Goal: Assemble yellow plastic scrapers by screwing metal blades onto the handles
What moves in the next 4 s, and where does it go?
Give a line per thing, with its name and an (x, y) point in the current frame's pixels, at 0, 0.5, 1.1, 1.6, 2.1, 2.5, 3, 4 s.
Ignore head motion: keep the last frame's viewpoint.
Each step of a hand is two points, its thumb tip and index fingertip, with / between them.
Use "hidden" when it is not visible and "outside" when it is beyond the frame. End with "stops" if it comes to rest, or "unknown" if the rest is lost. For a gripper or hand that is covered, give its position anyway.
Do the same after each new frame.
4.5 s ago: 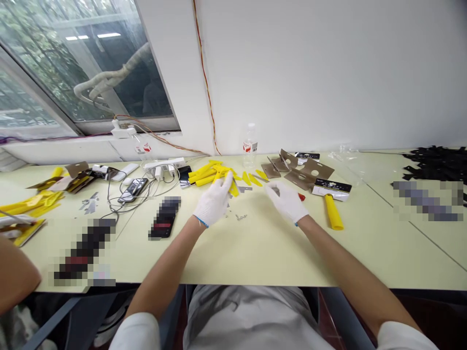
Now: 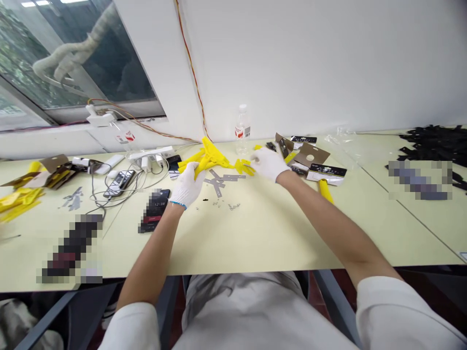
yellow plastic scraper handle: (205, 160) (210, 163) (223, 178) (229, 186) stops
metal scraper blade: hidden hidden (249, 170) (245, 183) stops
left hand: (203, 172)/(199, 167) (205, 175)/(204, 166) (217, 184)/(217, 177) (222, 191)/(226, 183) stops

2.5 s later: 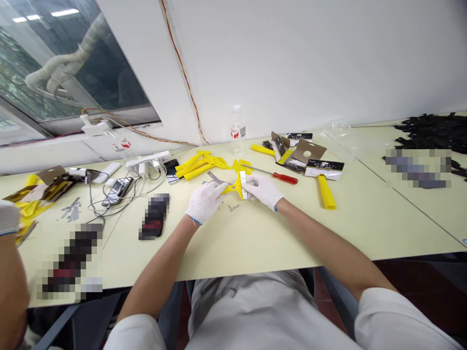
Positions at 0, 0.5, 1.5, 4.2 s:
right hand: (242, 186)/(243, 185) (242, 187)/(244, 186) (271, 169)/(275, 169) (229, 173)/(232, 168)

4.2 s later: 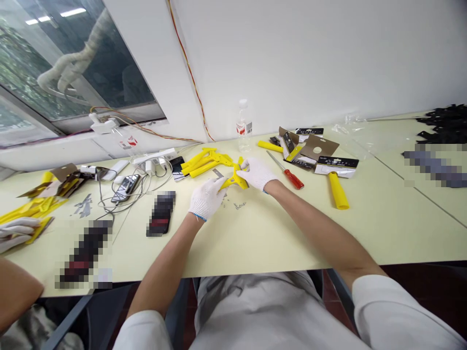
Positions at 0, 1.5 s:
yellow plastic scraper handle: (228, 183) (213, 193)
right hand: (235, 170)/(238, 165) (228, 179)/(232, 184)

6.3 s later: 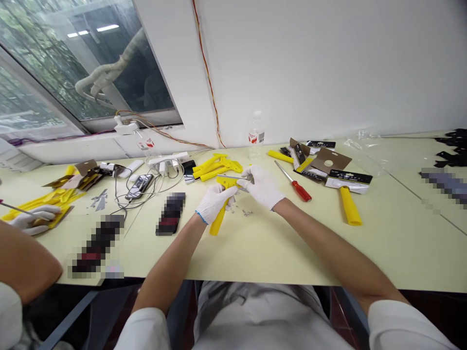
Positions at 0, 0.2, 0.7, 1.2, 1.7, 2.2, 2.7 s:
left hand: (236, 187)/(234, 185) (236, 187)/(235, 186) (242, 188)/(238, 193) (238, 186)/(236, 192) (236, 188)/(236, 185) (240, 186)/(238, 193) (241, 187)/(239, 194)

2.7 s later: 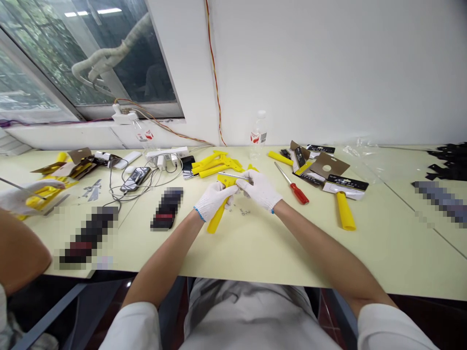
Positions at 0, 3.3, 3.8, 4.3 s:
red-handled screwdriver: (292, 185) (259, 197) (259, 198) (262, 197)
yellow plastic scraper handle: (220, 200) hidden hidden (212, 183)
metal scraper blade: (233, 175) hidden hidden (219, 175)
right hand: (237, 181)/(239, 182) (257, 200)/(261, 205) (255, 201)/(260, 205) (258, 200)/(267, 204)

